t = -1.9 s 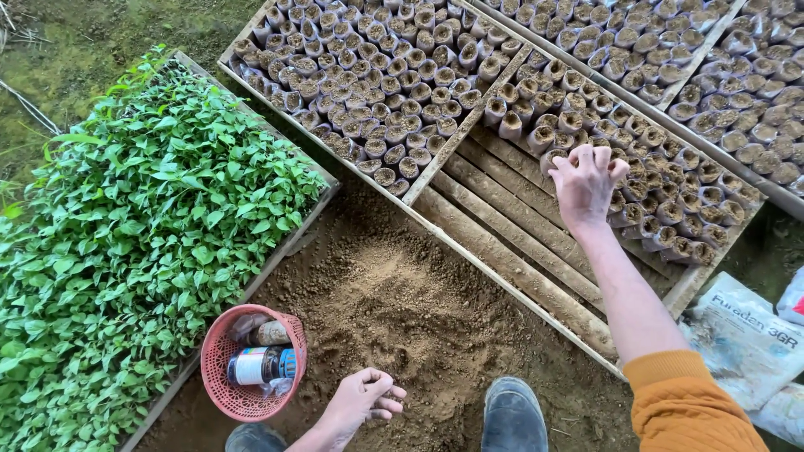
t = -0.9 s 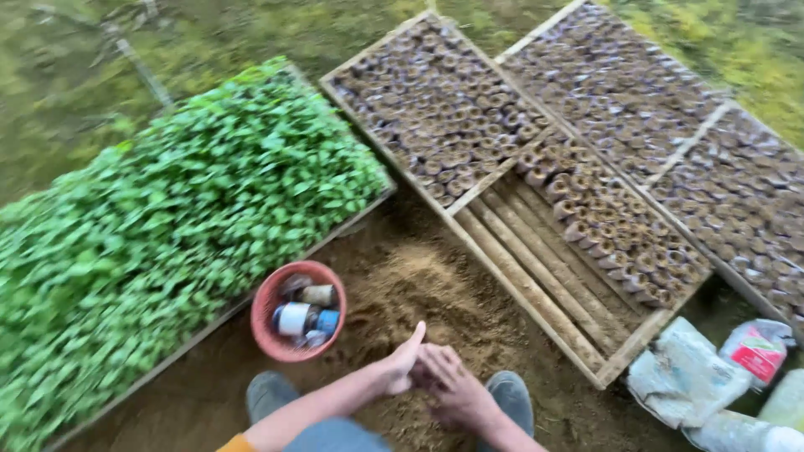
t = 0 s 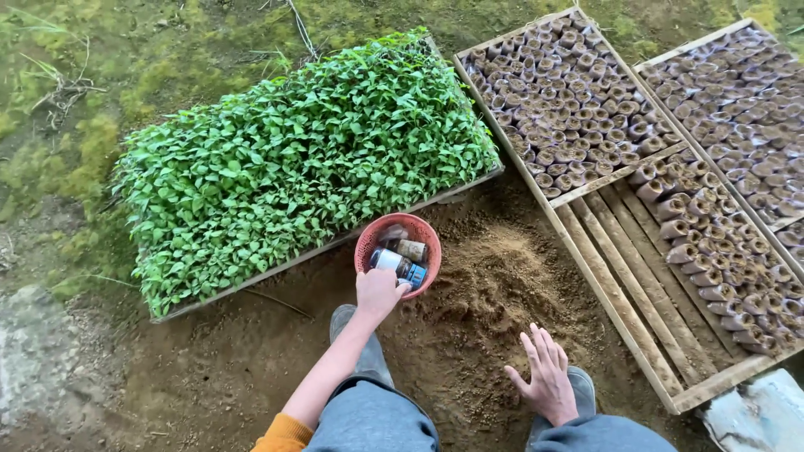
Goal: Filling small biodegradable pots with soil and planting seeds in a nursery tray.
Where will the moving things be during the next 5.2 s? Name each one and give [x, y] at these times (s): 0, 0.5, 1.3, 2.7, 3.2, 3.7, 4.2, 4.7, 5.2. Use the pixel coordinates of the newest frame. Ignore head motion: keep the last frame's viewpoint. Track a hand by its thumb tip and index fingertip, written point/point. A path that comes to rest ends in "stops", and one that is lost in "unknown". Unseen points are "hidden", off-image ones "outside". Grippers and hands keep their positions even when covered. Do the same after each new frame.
small translucent plastic seedling bag: hidden [394, 276] [530, 314] [515, 322] [517, 302] [511, 297] [507, 304] [506, 297] [504, 305]
left hand: [410, 283]/[389, 289] [404, 276]/[399, 285] [514, 317]/[528, 279] [513, 315]/[515, 297] [511, 298]/[514, 285] [498, 271]/[504, 257] [511, 300]/[505, 258] [505, 290]/[490, 252] [507, 287]/[496, 260]
right hand: [507, 371]/[523, 333] [514, 362]/[532, 329] [538, 309]/[531, 312] [521, 329]/[526, 322] [522, 318]/[511, 317] [521, 312]/[512, 314] [510, 313]/[503, 316] [516, 304]/[506, 308] [515, 307]/[504, 309]

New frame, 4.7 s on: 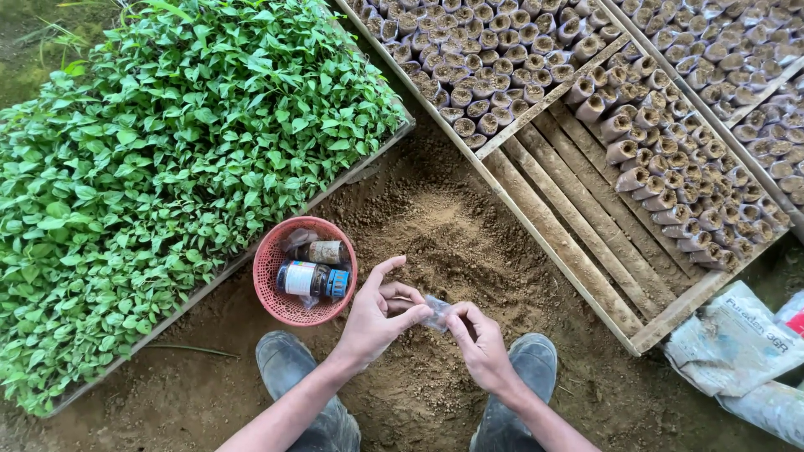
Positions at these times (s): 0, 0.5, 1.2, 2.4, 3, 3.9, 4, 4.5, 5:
small translucent plastic seedling bag: [436, 314] [436, 322] [412, 330] [412, 292] [417, 295] [410, 291] [409, 290] [399, 292] [406, 292]
left hand: [430, 311]/[407, 259] [433, 306]/[418, 265] [418, 354]/[436, 307] [434, 333]/[419, 313] [434, 328]/[421, 312] [422, 320]/[416, 306] [421, 322]/[411, 310] [421, 332]/[398, 316] [422, 332]/[402, 315]
right hand: [449, 319]/[440, 322] [449, 319]/[439, 321] [424, 308]/[430, 260] [443, 327]/[447, 272] [426, 320]/[422, 285] [421, 312]/[418, 282] [423, 302]/[414, 287] [421, 320]/[452, 282] [433, 297]/[416, 285]

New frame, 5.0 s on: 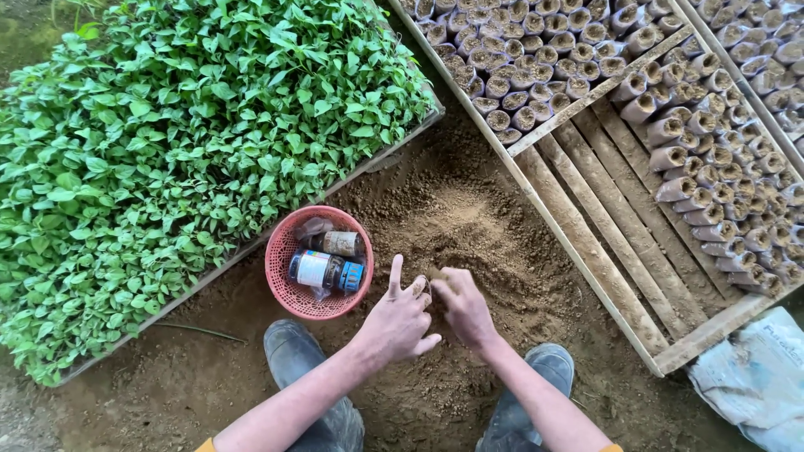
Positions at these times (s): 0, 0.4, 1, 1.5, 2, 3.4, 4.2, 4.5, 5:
small translucent plastic seedling bag: [423, 294] [432, 295] [425, 292] [430, 290] [425, 290] [437, 297] [436, 297] [437, 308] [434, 310]
left hand: [437, 338]/[417, 318] [444, 330]/[428, 312] [441, 342]/[417, 316] [443, 334]/[423, 310] [441, 337]/[417, 310] [438, 335]/[430, 318] [427, 308]/[431, 305] [426, 287]/[450, 318] [436, 294]/[445, 301]
right hand: [449, 298]/[432, 285] [452, 315]/[446, 281] [422, 315]/[436, 274] [453, 303]/[452, 276] [451, 311]/[460, 281] [462, 292]/[459, 280] [447, 302]/[446, 300] [447, 316]/[448, 303] [436, 328]/[439, 297]

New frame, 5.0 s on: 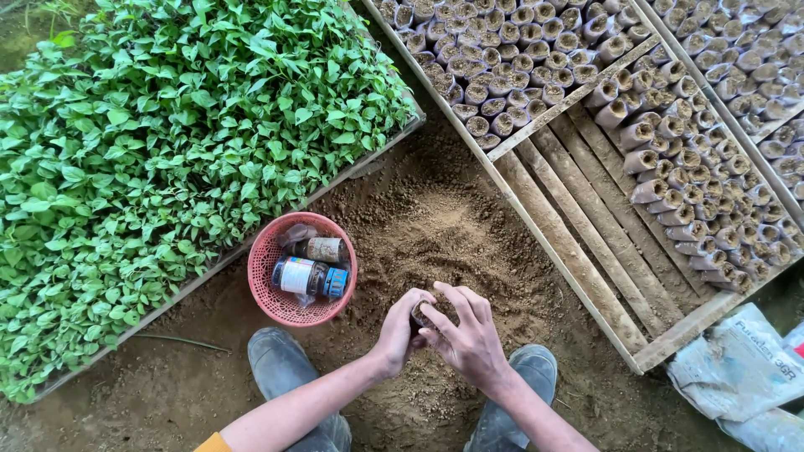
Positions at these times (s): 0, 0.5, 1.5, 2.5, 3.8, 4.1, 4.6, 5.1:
small translucent plastic seedling bag: [421, 315] [413, 312] [419, 307] [420, 308] [412, 312] [400, 299] [414, 302] [416, 308]
left hand: [422, 299]/[432, 305] [412, 292]/[426, 298] [415, 288]/[432, 299] [421, 292]/[433, 301] [413, 294]/[424, 301] [400, 279]/[412, 288] [410, 280]/[421, 293] [415, 287]/[426, 296]
right hand: [423, 332]/[425, 302] [433, 323]/[435, 291] [439, 316]/[423, 298] [441, 320]/[418, 302] [437, 324]/[411, 302] [440, 310]/[438, 287] [414, 321]/[415, 291] [410, 342]/[408, 302]

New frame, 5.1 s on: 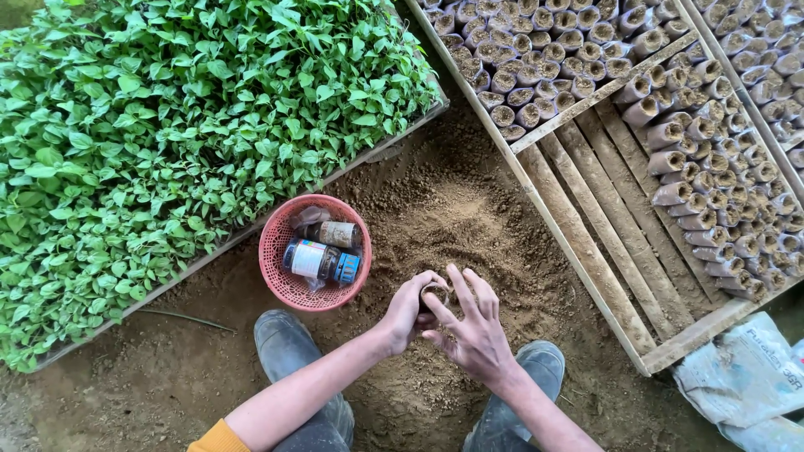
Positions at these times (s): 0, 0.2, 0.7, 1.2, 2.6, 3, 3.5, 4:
right hand: [427, 335]/[427, 294] [425, 332]/[426, 291] [425, 333]/[425, 288] [424, 335]/[424, 290] [433, 314]/[445, 275] [434, 316]/[447, 279] [443, 314]/[445, 300] [476, 299]/[475, 297]

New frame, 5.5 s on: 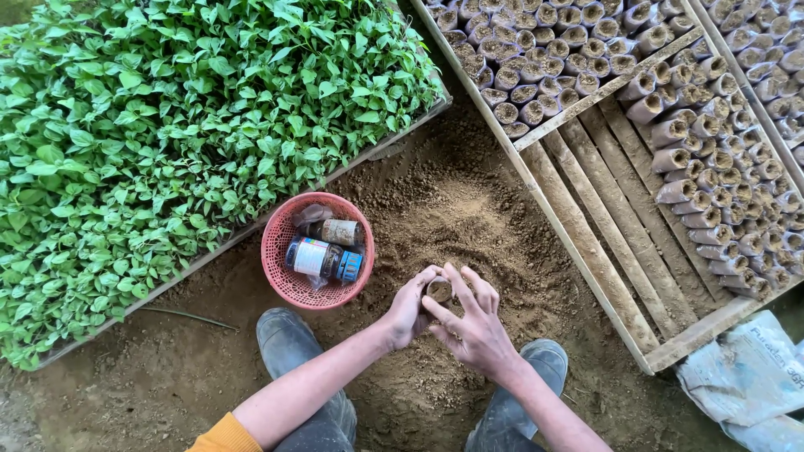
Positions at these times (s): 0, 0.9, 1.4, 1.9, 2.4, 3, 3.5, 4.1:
small translucent plastic seedling bag: [438, 293] [437, 295] [435, 295] [436, 299] [436, 297] [434, 296] [438, 306] [508, 296]
left hand: [436, 273]/[447, 281] [437, 276]/[447, 283] [434, 278]/[444, 284] [436, 281]/[448, 287] [435, 275]/[445, 284] [433, 282]/[442, 286] [435, 283]/[460, 294] [458, 286]/[471, 297]
right hand: [431, 327]/[425, 299] [437, 318]/[438, 284] [428, 323]/[431, 285] [430, 331]/[437, 292] [428, 332]/[430, 287] [425, 324]/[433, 288] [435, 325]/[439, 287] [504, 297]/[496, 299]

